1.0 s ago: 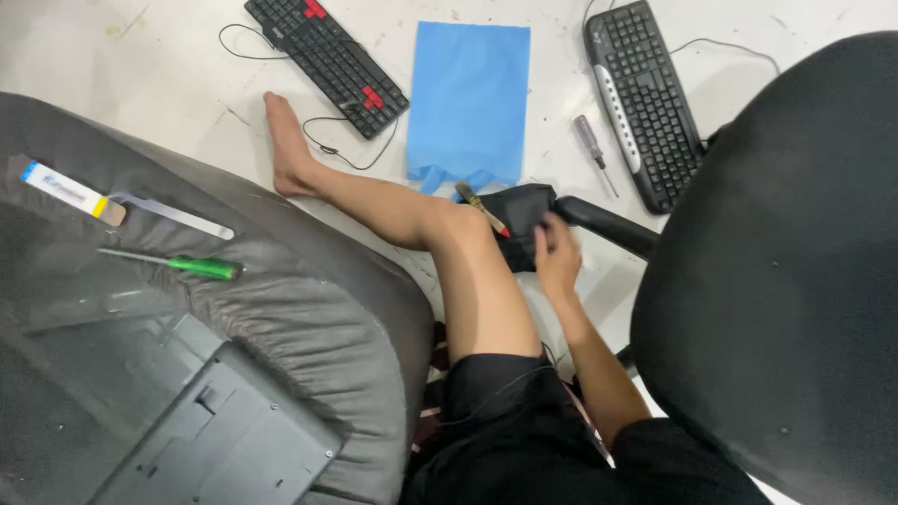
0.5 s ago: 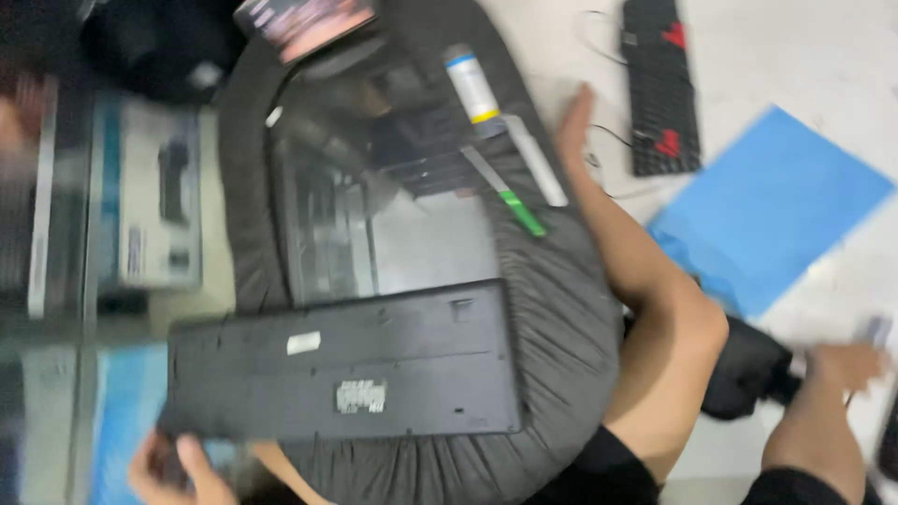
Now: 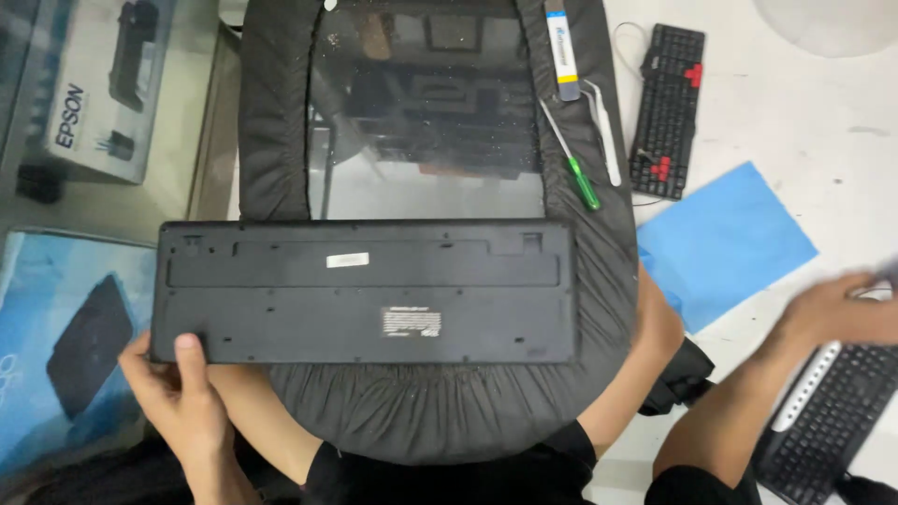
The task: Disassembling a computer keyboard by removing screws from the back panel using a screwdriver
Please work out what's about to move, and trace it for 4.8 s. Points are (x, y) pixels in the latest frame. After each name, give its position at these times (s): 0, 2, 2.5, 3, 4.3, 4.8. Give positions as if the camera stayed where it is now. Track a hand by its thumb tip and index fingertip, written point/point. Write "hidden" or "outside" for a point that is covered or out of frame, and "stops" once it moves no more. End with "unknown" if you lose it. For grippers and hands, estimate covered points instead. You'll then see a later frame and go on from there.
clear-handled screwdriver: (878, 285) (588, 227) (519, 256) (571, 234) (562, 295) (560, 278)
right hand: (885, 283)/(888, 285) (568, 243)/(608, 174) (505, 272)/(507, 200) (566, 227)/(590, 202) (549, 313)/(612, 311) (597, 261)/(567, 283)

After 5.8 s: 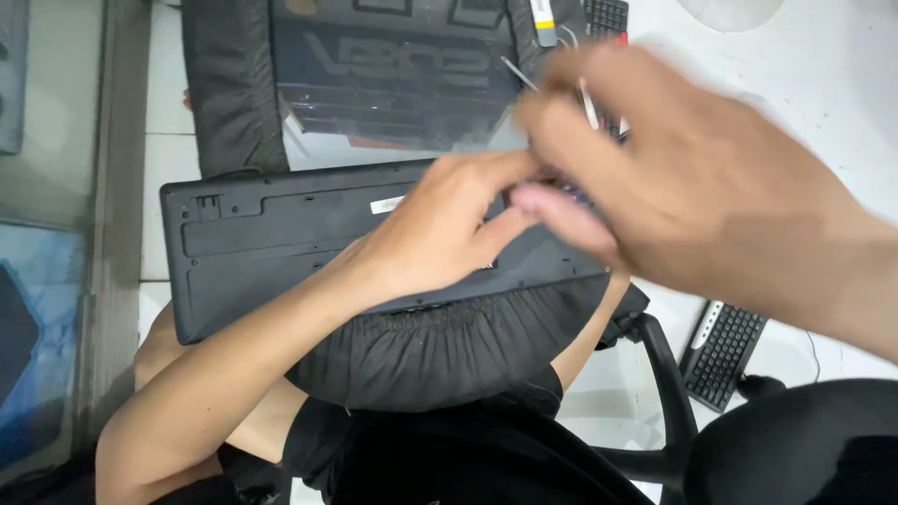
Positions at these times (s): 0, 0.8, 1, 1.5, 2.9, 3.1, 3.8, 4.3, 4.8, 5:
clear-handled screwdriver: (568, 187) (570, 155) (570, 168) (607, 155) (614, 170) (611, 176) (671, 164) (710, 156) (579, 113) (531, 129)
left hand: (541, 210)/(559, 186) (580, 182)/(548, 141) (597, 192)/(614, 164) (619, 197)/(650, 134) (484, 210)/(523, 178) (496, 222)/(508, 214) (443, 121)/(447, 129) (313, 80)/(350, 31) (312, 193)/(292, 168) (366, 265)/(354, 235)
right hand: (527, 197)/(550, 121) (557, 177)/(566, 101) (579, 176)/(571, 132) (605, 162)/(660, 79) (607, 177)/(657, 113) (606, 168)/(653, 120) unknown

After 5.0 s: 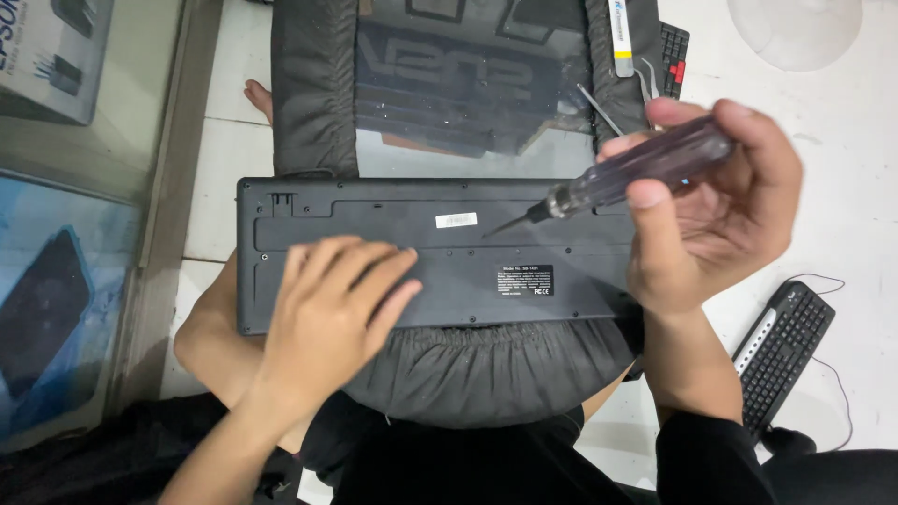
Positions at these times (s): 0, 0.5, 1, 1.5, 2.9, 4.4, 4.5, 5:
clear-handled screwdriver: (615, 180) (582, 194) (565, 220) (526, 246) (511, 214) (533, 237) stops
left hand: (417, 286)/(409, 254) (425, 302)/(416, 273) (424, 302)/(413, 274) (435, 300)/(426, 259) (530, 252)/(470, 232) (517, 267)/(526, 218) (520, 264)/(511, 226) (470, 260)/(477, 226)
right hand: (642, 180)/(724, 116) (603, 199)/(678, 134) (577, 231)/(654, 176) (512, 261)/(580, 226) (503, 241)/(589, 204) (531, 262)/(584, 198) (518, 246)/(580, 188) (529, 236)/(621, 201)

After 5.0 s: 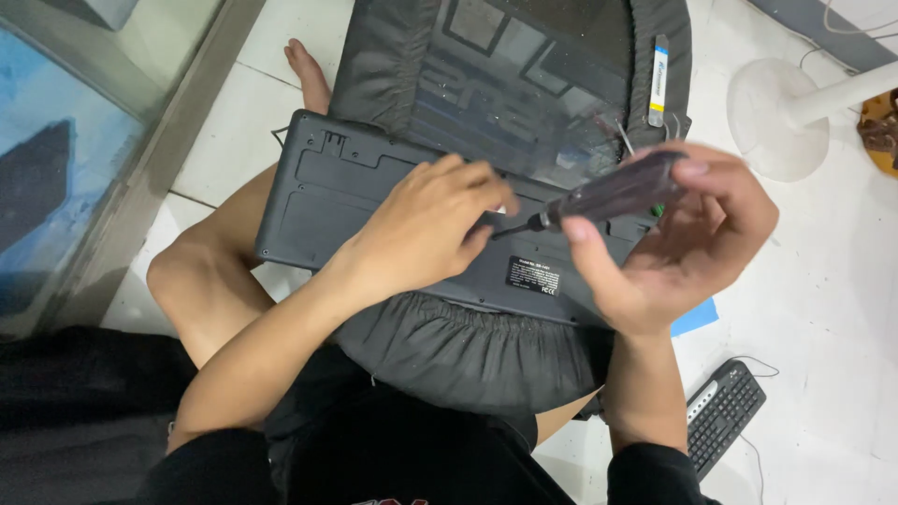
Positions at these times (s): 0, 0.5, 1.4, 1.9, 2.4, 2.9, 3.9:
clear-handled screwdriver: (596, 201) (698, 215) (646, 183) (519, 166) (520, 168) (514, 173) hidden
left hand: (497, 238)/(512, 208) (497, 232)/(493, 230) (380, 134)/(379, 75) (274, 176)/(275, 137) (274, 175)/(279, 136) (272, 175)/(272, 135) (241, 249)/(258, 224)
right hand: (589, 205)/(690, 181) (722, 217)/(864, 221) (667, 189)/(779, 160) (548, 175)/(622, 130) (544, 181)/(625, 133) (541, 184)/(620, 140) (767, 265)/(771, 262)

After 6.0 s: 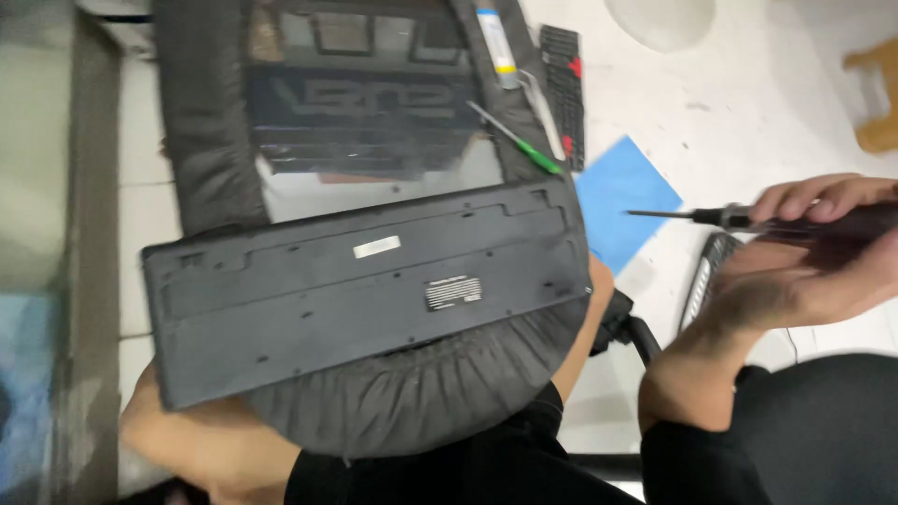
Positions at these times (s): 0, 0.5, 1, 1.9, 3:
clear-handled screwdriver: (772, 219) (725, 211) (703, 211) (710, 213) (708, 217)
right hand: (885, 222)/(834, 210) (848, 190)/(813, 181) (739, 213)/(739, 178) (775, 223)/(810, 192) (707, 233)/(799, 206)

